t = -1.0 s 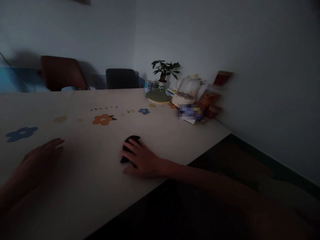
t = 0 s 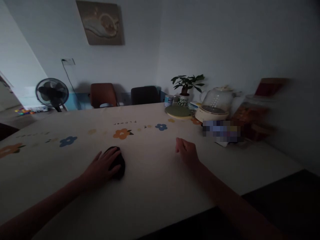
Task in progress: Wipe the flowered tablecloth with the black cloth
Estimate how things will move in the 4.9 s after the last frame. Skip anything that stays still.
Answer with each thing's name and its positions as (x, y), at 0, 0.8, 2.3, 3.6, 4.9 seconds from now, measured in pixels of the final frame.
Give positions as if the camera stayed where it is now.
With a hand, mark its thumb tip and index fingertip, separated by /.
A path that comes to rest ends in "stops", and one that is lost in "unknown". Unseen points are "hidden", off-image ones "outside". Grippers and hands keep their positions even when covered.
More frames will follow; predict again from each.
black cloth: (116, 163) (101, 121) (165, 123) (89, 137) (140, 141)
left hand: (117, 165)/(121, 152) (105, 119)/(97, 119) (168, 122)/(166, 118) (93, 136)/(93, 134) (142, 145)/(144, 137)
right hand: (176, 138)/(178, 151) (169, 150)/(174, 159) (171, 149)/(174, 158) (167, 147)/(173, 156) (177, 142)/(184, 152)

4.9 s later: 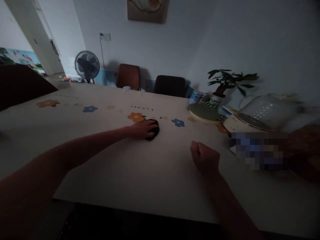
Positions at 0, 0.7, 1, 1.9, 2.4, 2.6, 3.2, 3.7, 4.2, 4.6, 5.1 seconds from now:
black cloth: (153, 129) (112, 128) (91, 127) (201, 146) (157, 169) (116, 160) (48, 131) (105, 115) (144, 107) (186, 121) (211, 138)
right hand: (193, 142)/(198, 155) (191, 142)/(197, 155) (191, 142)/(197, 155) (214, 140)/(214, 154) (214, 140)/(212, 153) (212, 141)/(211, 153) (203, 142)/(206, 154) (197, 139)/(201, 154) (192, 141)/(194, 155) (189, 140)/(191, 153) (203, 139)/(199, 151)

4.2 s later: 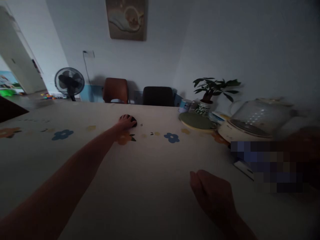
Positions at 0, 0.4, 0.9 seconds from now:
black cloth: (131, 122) (179, 133) (209, 152)
left hand: (136, 121)/(132, 118) (185, 135)/(180, 129) (220, 158)/(214, 148)
right hand: (192, 172)/(198, 190) (188, 170)/(193, 187) (205, 169)/(204, 185)

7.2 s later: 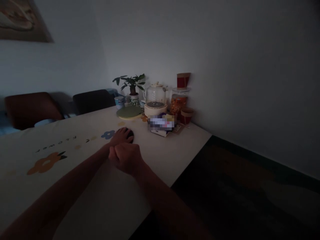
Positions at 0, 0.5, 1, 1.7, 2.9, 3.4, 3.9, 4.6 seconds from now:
black cloth: (127, 135) (146, 132) (123, 171) (99, 173) (66, 140) outside hidden hidden
left hand: (131, 137)/(130, 130) (149, 131)/(152, 128) (128, 164)/(135, 159) (101, 178)/(106, 161) (69, 138)/(69, 136) outside unknown
right hand: (110, 148)/(115, 154) (113, 147)/(118, 155) (119, 142)/(123, 150) (115, 145)/(120, 155) (115, 146)/(124, 155) (115, 144)/(126, 153) (104, 152)/(116, 160) (104, 151)/(113, 162)

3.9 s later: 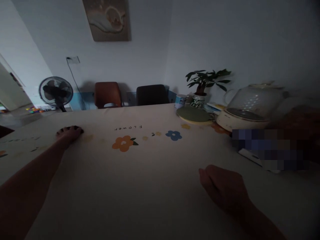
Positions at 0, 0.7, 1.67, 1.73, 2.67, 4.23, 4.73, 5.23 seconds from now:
black cloth: hidden hidden (107, 141) (106, 142) (84, 169) hidden hidden outside
right hand: (200, 169)/(210, 186) (203, 170)/(209, 187) (212, 162)/(223, 178) (212, 162)/(223, 178) (205, 165)/(217, 180) (213, 158)/(223, 176) (206, 162)/(218, 179) (203, 161)/(211, 177)

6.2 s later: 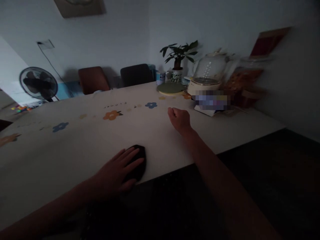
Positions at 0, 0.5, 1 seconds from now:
black cloth: (136, 162) (20, 182) (73, 145)
left hand: (133, 176)/(143, 159) (17, 192)/(25, 173) (75, 147)/(79, 138)
right hand: (169, 108)/(170, 118) (165, 113)/(171, 120) (165, 117)/(166, 121)

